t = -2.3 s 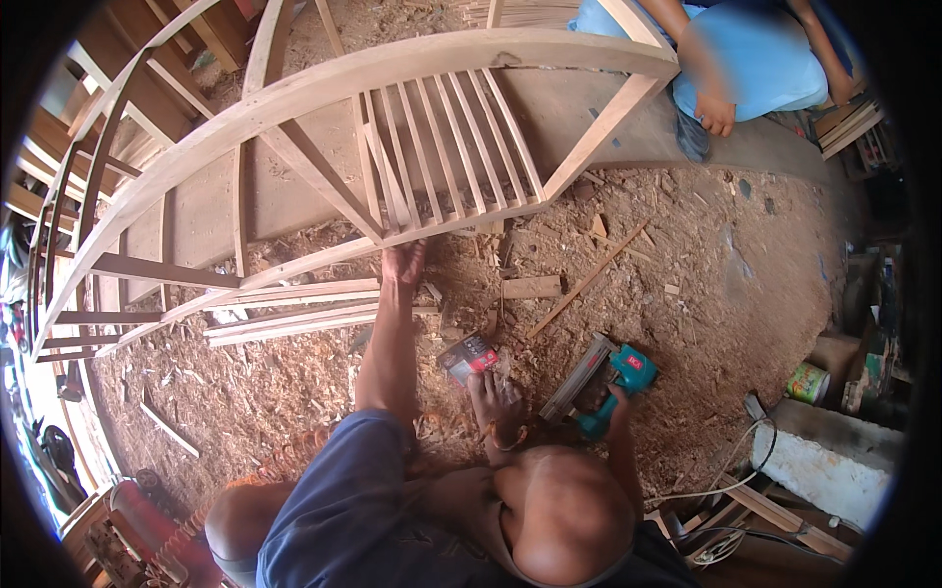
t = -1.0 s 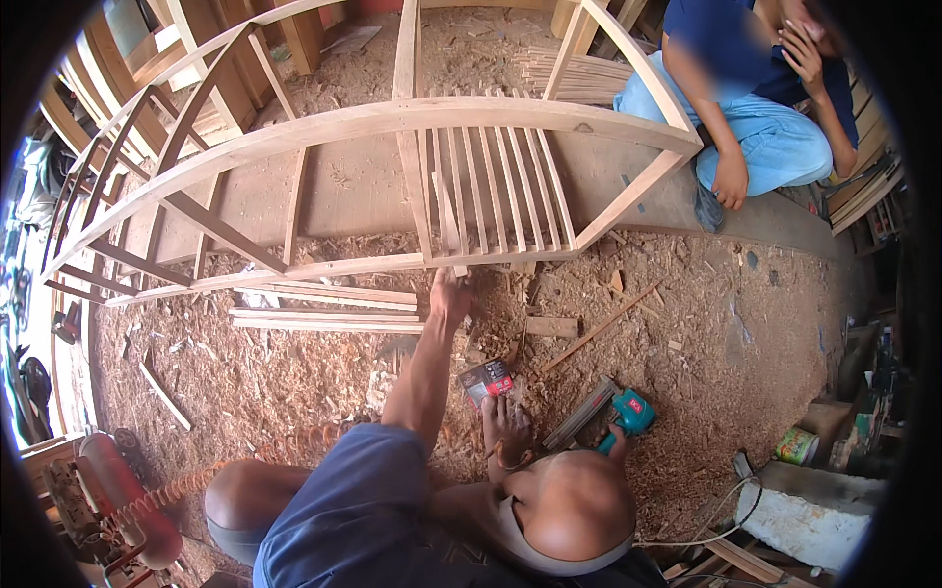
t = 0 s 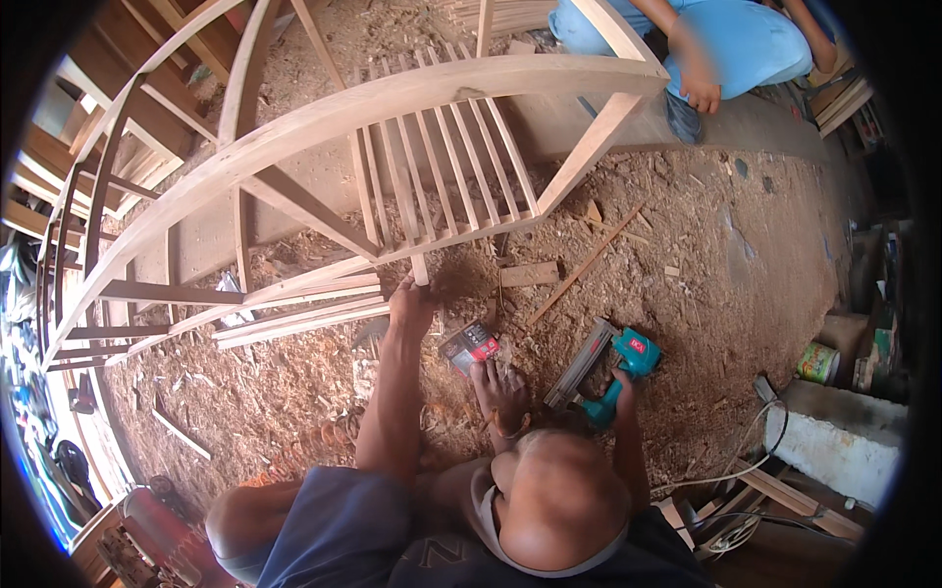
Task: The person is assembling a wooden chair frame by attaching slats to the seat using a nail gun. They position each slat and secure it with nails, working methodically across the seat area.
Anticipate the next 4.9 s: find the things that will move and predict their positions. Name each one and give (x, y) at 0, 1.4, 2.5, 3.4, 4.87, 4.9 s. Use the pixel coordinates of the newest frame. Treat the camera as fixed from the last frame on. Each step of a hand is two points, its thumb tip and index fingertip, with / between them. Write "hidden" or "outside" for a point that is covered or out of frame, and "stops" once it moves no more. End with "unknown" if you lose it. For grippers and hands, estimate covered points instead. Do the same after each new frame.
teal nail gun: (612, 370) (608, 365) (658, 295) (593, 118) (577, 64) (569, 59)
short flat wooden spacer block: (411, 231) (397, 372) (398, 284) (456, 123) (468, 78) (469, 76)
left hand: (426, 279)/(431, 261) (355, 392)/(360, 362) (396, 340)/(402, 323) (473, 168)/(459, 176) (469, 98)/(465, 95) (473, 97)/(468, 94)
right hand: (613, 369)/(612, 372) (613, 363)/(606, 361) (621, 364)/(621, 364) (605, 122)/(616, 121) (575, 78)/(588, 84) (568, 76)/(579, 82)

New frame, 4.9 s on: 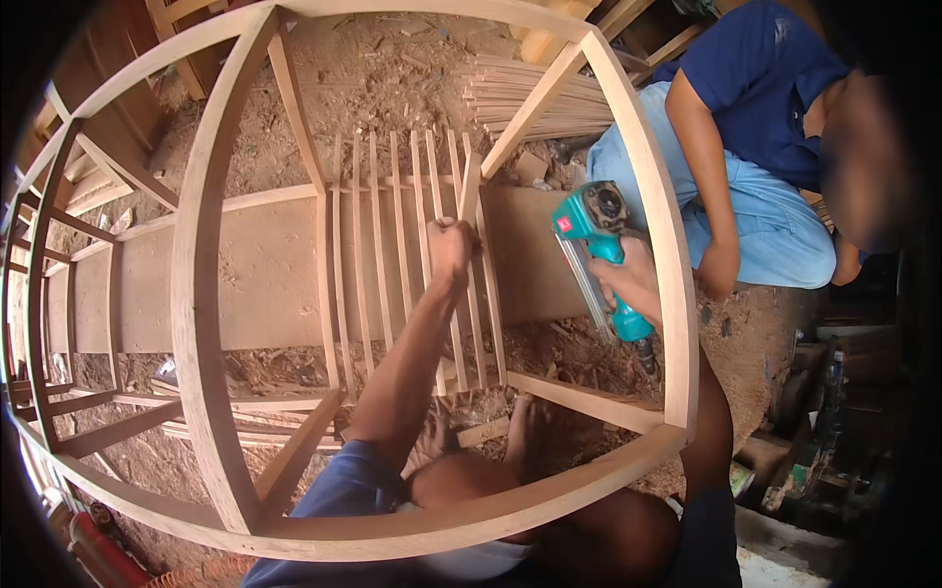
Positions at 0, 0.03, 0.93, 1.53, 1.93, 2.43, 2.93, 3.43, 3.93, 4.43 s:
teal nail gun: (601, 247) (594, 239) (513, 171) (504, 172) (503, 173) (503, 175) (532, 186) (577, 237) (566, 239) (568, 249)
short flat wooden spacer block: (468, 203) (470, 201) (408, 235) (408, 235) (408, 235) (408, 235) (408, 235) (401, 207) (409, 218) (465, 180)
thin wooden slat: (473, 279) (473, 279) (472, 253) (476, 246) (479, 247) (476, 249) (467, 252) stops
thin wooden slat: (446, 262) (446, 262) (450, 249) (464, 245) (466, 246) (463, 250) (447, 255) stops
left hand: (462, 228)/(458, 217) (468, 227)/(462, 216) (494, 242)/(489, 221) (498, 244)/(494, 227) (500, 245)/(494, 225) (494, 243)/(492, 225) (471, 247)/(455, 224) (403, 215)/(399, 214) (410, 188)/(395, 181) (463, 173)/(455, 176)
right hand: (592, 267)/(601, 274) (585, 262)/(594, 268) (507, 179)/(518, 190) (495, 175)/(508, 188) (494, 173)/(508, 188) (495, 180)/(509, 193) (522, 193)/(537, 204) (561, 244)/(572, 251) (562, 246)/(571, 240) (561, 260)/(567, 252)

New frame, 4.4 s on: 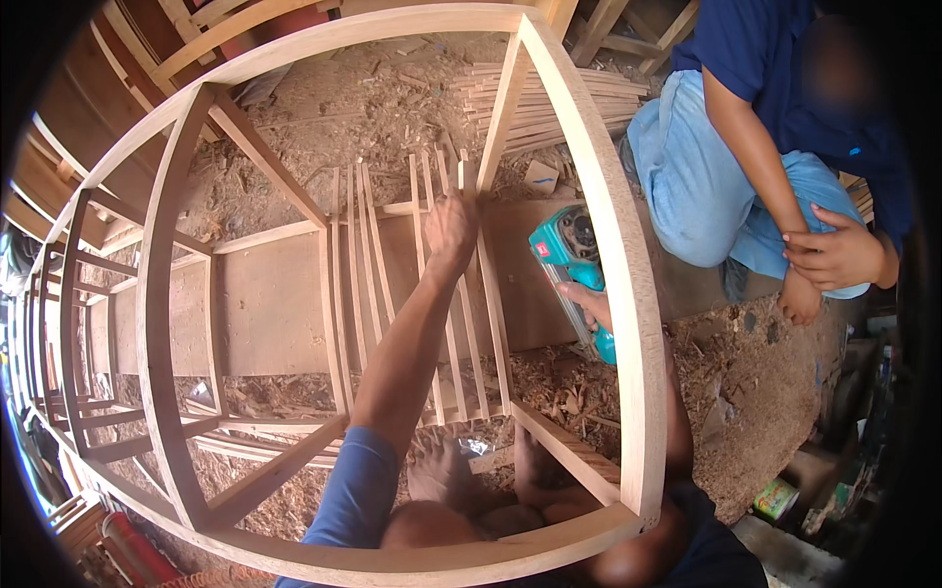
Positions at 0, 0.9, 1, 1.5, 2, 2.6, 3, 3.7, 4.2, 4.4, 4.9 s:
teal nail gun: (575, 273) (574, 277) (572, 276) (518, 209) (489, 195) (494, 196) (593, 285) (605, 312) (596, 311) (598, 316) (590, 307)
short flat wooden spacer block: (467, 206) (467, 222) (467, 222) (469, 219) (471, 224) (471, 224) (467, 229) (470, 190) (444, 219) stops
left hand: (466, 198)/(459, 201) (472, 215)/(458, 191) (475, 217)/(452, 192) (487, 268)/(461, 237) (483, 260)/(464, 235) (484, 264)/(463, 235) (460, 182)/(447, 173) (472, 111)/(458, 117) (445, 153)/(436, 161) (446, 160)/(435, 164) (428, 219)/(432, 212)
right hand: (565, 288)/(577, 276) (557, 289)/(579, 275) (554, 289)/(576, 279) (511, 224)/(529, 233) (483, 198)/(499, 214) (493, 205)/(510, 216) (579, 295)/(593, 311) (590, 323)/(601, 335) (582, 326)/(592, 334) (586, 327)/(594, 336) (579, 317)/(594, 323)

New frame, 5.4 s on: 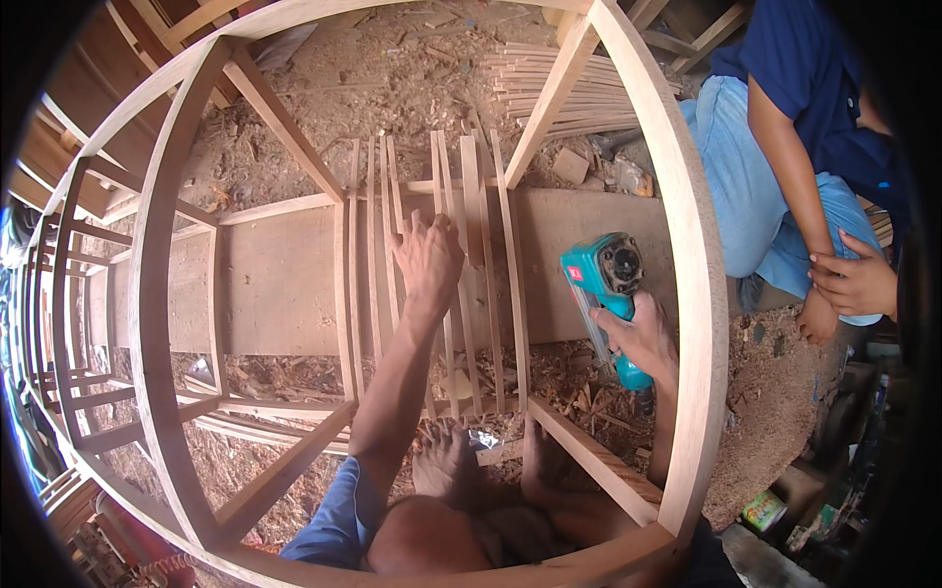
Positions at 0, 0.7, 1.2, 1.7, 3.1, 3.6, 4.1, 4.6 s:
teal nail gun: (606, 300) (524, 190) (497, 175) (524, 179) (613, 322) stops
short flat wooden spacer block: (473, 200) (473, 200) (473, 200) (473, 200) (446, 142) (444, 161) (450, 190) (443, 212)
left hand: (447, 233)/(443, 222) (463, 246)/(464, 228) (471, 241)/(467, 227) (469, 239)/(461, 226) (449, 48)/(436, 61) (450, 75)/(435, 86) (453, 121)/(446, 125) (442, 195)/(429, 187)
right hand: (599, 307)/(608, 314) (523, 207)/(539, 219) (493, 186)/(507, 192) (521, 192)/(533, 206) (602, 333)/(612, 347) stops

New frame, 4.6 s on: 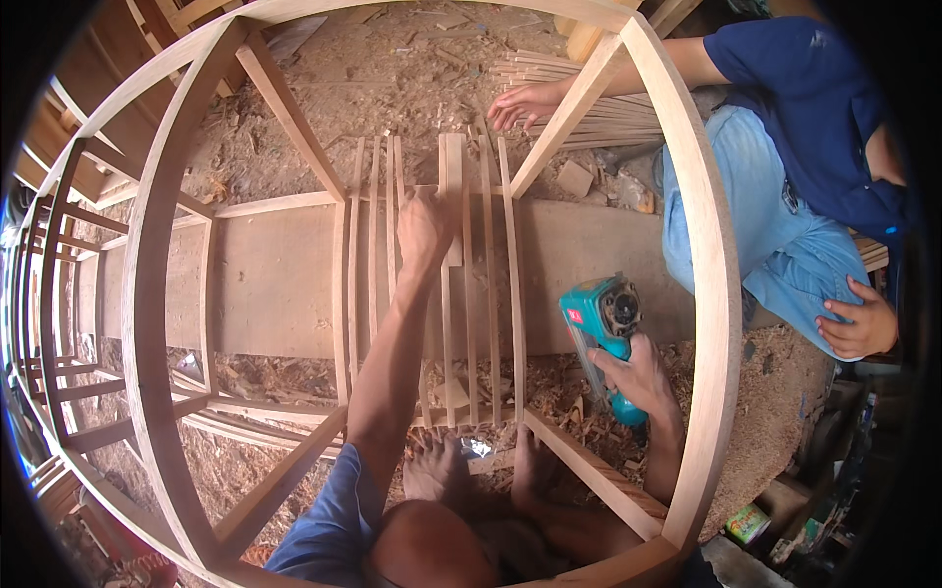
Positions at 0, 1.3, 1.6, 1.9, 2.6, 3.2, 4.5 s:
teal nail gun: (605, 338) (481, 177) (480, 177) (480, 179) (616, 338) (620, 355) (601, 344)
short flat wooden spacer block: (455, 200) (455, 200) (455, 200) (455, 200) (454, 202) (452, 172) (428, 198)
left hand: (446, 201)/(432, 192) (450, 252)/(446, 223) (451, 251)/(446, 223) (453, 250)/(446, 224) (461, 147)/(448, 144) (465, 107)/(455, 108) (434, 220)/(438, 207)
right hand: (595, 351)/(609, 361) (474, 188)/(493, 204) (477, 190)/(497, 203) (476, 189)/(498, 203) (603, 351)/(611, 357) (608, 365)/(615, 376) (590, 356)/(598, 362)

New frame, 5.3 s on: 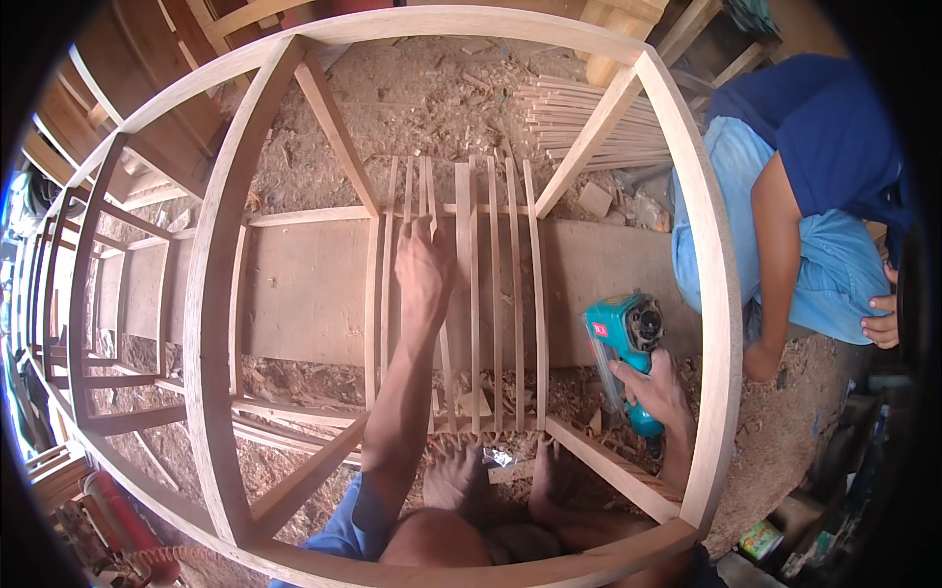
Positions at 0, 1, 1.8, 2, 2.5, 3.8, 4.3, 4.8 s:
teal nail gun: (626, 354) (606, 305) (491, 196) (492, 194) (488, 196) (635, 373) (630, 374) (619, 375)
short flat wooden spacer block: (464, 220) (464, 220) (464, 220) (464, 220) (464, 220) (411, 196) (436, 214) (441, 204)
left hand: (437, 237)/(428, 219) (461, 284)/(457, 261) (465, 292)/(465, 259) (464, 291)/(464, 255) (465, 287)/(463, 255) (429, 93)/(424, 105) (441, 134)/(433, 141) (434, 230)/(426, 217)
right hand: (615, 365)/(624, 372) (599, 319)/(615, 328) (485, 209)/(499, 214) (484, 206)/(501, 215) (479, 205)/(498, 217) (625, 383)/(634, 391) (621, 383)/(631, 390) (610, 387)/(621, 389)

